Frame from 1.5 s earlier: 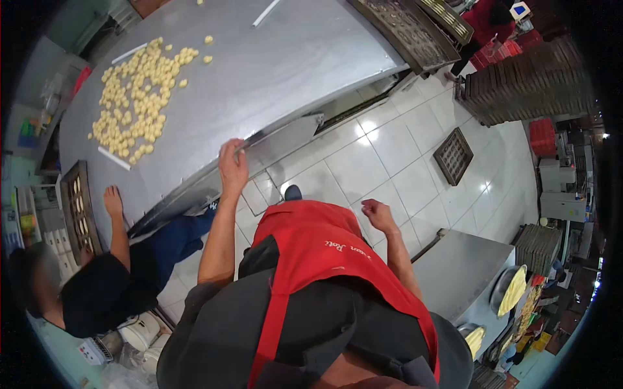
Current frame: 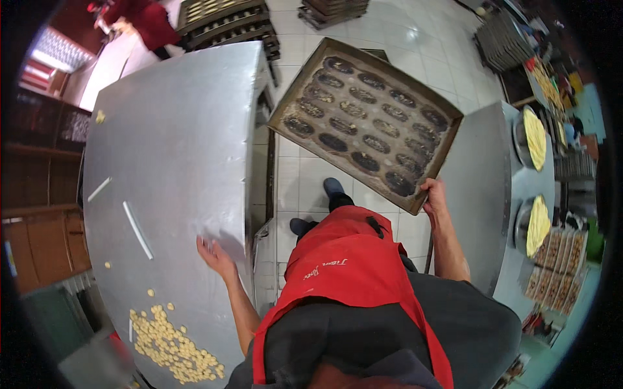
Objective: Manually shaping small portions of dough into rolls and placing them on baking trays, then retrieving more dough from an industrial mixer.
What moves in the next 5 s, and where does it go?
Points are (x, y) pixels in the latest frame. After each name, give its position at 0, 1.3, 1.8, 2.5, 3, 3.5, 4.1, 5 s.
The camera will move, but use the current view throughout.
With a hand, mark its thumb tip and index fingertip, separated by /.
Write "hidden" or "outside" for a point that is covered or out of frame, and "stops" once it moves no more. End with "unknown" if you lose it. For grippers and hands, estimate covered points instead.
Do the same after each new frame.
dark metal baking tray: (365, 123) (348, 66) (227, 81) (203, 91) stops
white rolling pin: (137, 230) (137, 230) (137, 230) (137, 230) (153, 256) (177, 318) (168, 328) (179, 344)
bunch of dough balls: hidden hidden hidden hidden hidden hidden (225, 346) (209, 349)
bunch of dough balls: hidden hidden hidden hidden hidden hidden (189, 324) (199, 336)
left hand: (213, 241)/(199, 236) (318, 241)/(316, 239) (308, 295)/(303, 292) (282, 304)/(271, 306) (263, 364)/(267, 363) (238, 352)/(246, 353) (224, 349)/(224, 344) (212, 347)/(206, 342)
right hand: (421, 185)/(421, 177) (404, 108)/(398, 99) (289, 82)/(283, 80) (194, 212)/(172, 201) (168, 244)/(170, 237) (183, 312)/(186, 302) (178, 323)/(178, 316) (194, 340)/(190, 337)

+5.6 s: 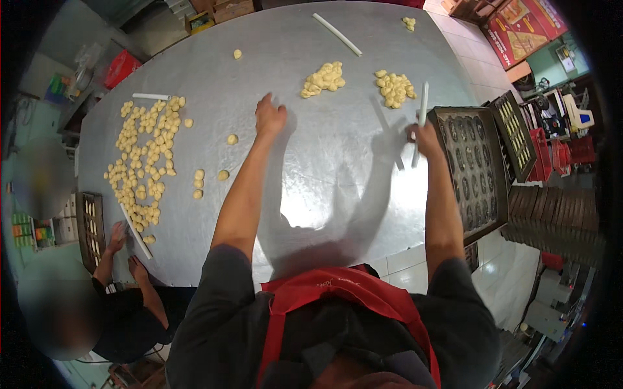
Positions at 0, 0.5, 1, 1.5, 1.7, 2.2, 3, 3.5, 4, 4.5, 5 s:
white rolling pin: (421, 124) (392, 181) (363, 207) (435, 201) (452, 199) (439, 172) (409, 203) (418, 166) (418, 166) (418, 166) (423, 155)
small clump of dough balls: (199, 183) (204, 151) (220, 116) (233, 116) stops
small yellow dough piece: hidden hidden hidden hidden (301, 121) (332, 146) (384, 191) (380, 202) (391, 190) (403, 177) (450, 136)
small yellow dough piece: hidden hidden hidden (344, 113) (320, 110) (320, 110) (320, 110) (320, 110) (326, 110) (329, 165) (391, 181)
left hand: (283, 107)/(268, 91) (211, 142)/(209, 140) (255, 112)/(250, 108) (337, 108)/(337, 91) (301, 122)/(301, 118) (388, 188)/(385, 176) (381, 229)/(387, 205) (373, 226)/(378, 208) (320, 116)/(306, 108) (317, 164)/(312, 160) (378, 185)/(376, 171)
right hand: (409, 124)/(410, 121) (383, 181)/(389, 162) (361, 212)/(365, 195) (429, 208)/(434, 196) (437, 203)/(443, 199) (417, 182)/(421, 171) (396, 210)/(401, 202) (384, 220)/(381, 206) (374, 186)/(389, 162) (409, 186)/(410, 179) (417, 163)/(419, 149)

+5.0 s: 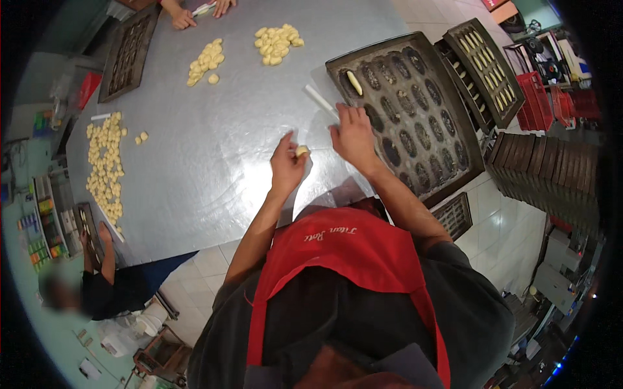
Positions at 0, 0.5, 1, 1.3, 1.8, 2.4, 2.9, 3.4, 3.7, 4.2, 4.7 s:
white rolling pin: (336, 115) (321, 156) (341, 140) (350, 118) (350, 118) (350, 118) (342, 117) (312, 137) (322, 171) (355, 114) (355, 114)
small yellow dough piece: (302, 151) (312, 151) (315, 151) (317, 162) (324, 144) (333, 123) (381, 78) stops
small yellow dough piece: (213, 79) (213, 79) (213, 79) (213, 79) (213, 79) (221, 123) (304, 151) (304, 148) (308, 153) (312, 159) (311, 167)
left hand: (305, 153)/(301, 139) (306, 147)/(297, 121) (324, 189)/(323, 165) (319, 172)/(312, 148) (254, 138)/(247, 125) (228, 124)/(222, 119) (306, 153)/(296, 139) (294, 122)/(280, 98) (315, 186)/(309, 160) (317, 186)/(311, 162) (297, 176)/(296, 167)
right hand: (339, 123)/(337, 107) (329, 154)/(326, 143) (346, 152)/(349, 139) (327, 167)/(319, 147) (306, 185)/(308, 157) (342, 133)/(341, 123) (337, 123)/(339, 112) (312, 131)/(307, 115) (329, 177)/(327, 163) (325, 178)/(318, 159) (299, 146)/(298, 129)

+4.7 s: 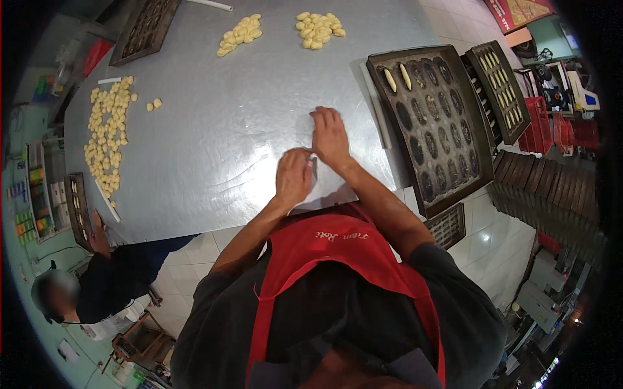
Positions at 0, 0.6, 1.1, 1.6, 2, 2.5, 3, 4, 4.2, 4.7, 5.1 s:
white rolling pin: (377, 106) (377, 106) (377, 106) (352, 129) (330, 145) (376, 111) (376, 111) (376, 111) (376, 111) (343, 149) (337, 150)
small yellow dough piece: (327, 154) (324, 163) (421, 69) stops
small yellow dough piece: hidden (308, 42) (227, 142) (321, 140) (323, 136) (325, 143) (370, 113) (476, 49) (437, 65) stops
small yellow dough piece: hidden hidden hidden hidden hidden hidden hidden (226, 132) (260, 163) (320, 144) (325, 137)
left hand: (310, 164)/(310, 155) (316, 50)/(305, 47) (233, 137)/(232, 135) (319, 161)/(320, 139) (310, 133)/(302, 106) (321, 147)/(313, 123) (285, 152)/(283, 149) (218, 138)/(215, 140) (253, 174)/(247, 162) (319, 161)/(315, 135) (319, 155)/(313, 128)
right hand: (314, 133)/(315, 116) (332, 174)/(331, 160) (430, 81)/(434, 76) (350, 136)/(351, 123) (327, 142)/(330, 126) (330, 146)/(323, 124) (302, 164)/(306, 135) (454, 68)/(457, 66) (399, 103)/(401, 90) (338, 158)/(332, 147) (334, 163)/(335, 146)

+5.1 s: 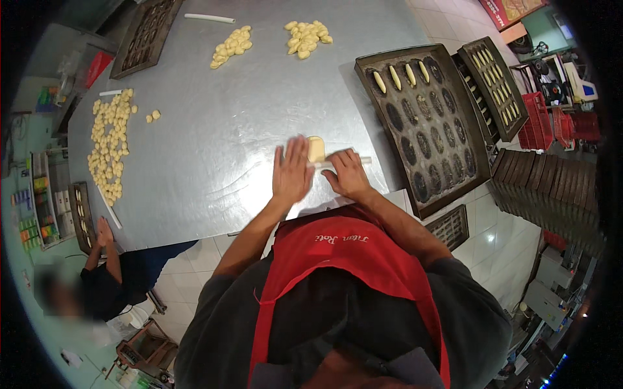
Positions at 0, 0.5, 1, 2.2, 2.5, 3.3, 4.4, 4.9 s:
white rolling pin: (324, 163) (358, 95) (358, 95) (358, 95) (349, 110) (328, 167) (358, 121) (358, 121)
small yellow dough piece: (315, 150) (317, 150) hidden (435, 76) stops
small yellow dough piece: hidden hidden hidden (248, 199) (309, 149) (309, 150) hidden (318, 171)
left hand: (312, 166)/(305, 140) (322, 174)/(317, 153) (256, 143)/(252, 134) (246, 194)/(227, 179) (312, 152)/(306, 142) (315, 192)/(312, 167) (283, 172)/(277, 160) (242, 162)/(237, 154)
right hand: (327, 174)/(327, 158) (330, 166)/(322, 149) (298, 177)/(302, 145) (376, 105)/(380, 89) (344, 123)/(351, 107) (334, 171)/(335, 163) (306, 174)/(312, 146) (324, 179)/(323, 165)

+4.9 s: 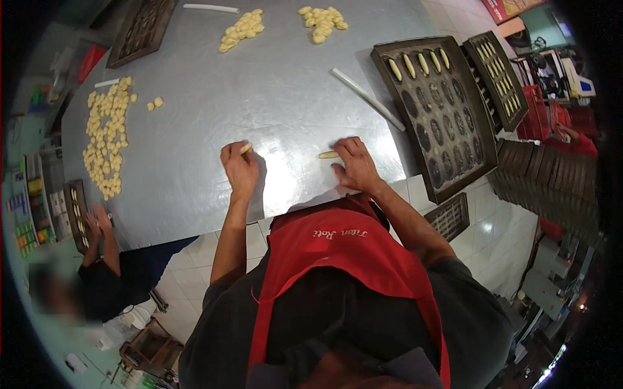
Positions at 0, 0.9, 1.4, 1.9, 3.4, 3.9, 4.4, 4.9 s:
white rolling pin: (369, 99) (358, 119) (332, 158) (351, 91) (351, 91) (341, 141) (341, 151) (371, 101)
small yellow dough piece: (329, 155) (399, 98) stops
small yellow dough piece: (245, 148) (351, 135) (333, 138) hidden (409, 94) (415, 94) stops
small yellow dough piece: hidden hidden hidden hidden (259, 129) (325, 137) (324, 132) (325, 141)
left hand: (248, 148)/(242, 140) (332, 157)/(335, 138) (319, 161)/(315, 134) (326, 166)/(324, 141) (264, 123)/(263, 123) (322, 150)/(318, 122) (326, 172)/(325, 146) (321, 174)/(323, 150)
right hand: (335, 164)/(333, 149) (361, 134)/(363, 120) (335, 168)/(339, 151) (334, 161)/(333, 140) (416, 113)/(418, 106) (343, 142)/(342, 127) (341, 160)/(342, 145) (334, 160)/(332, 145)

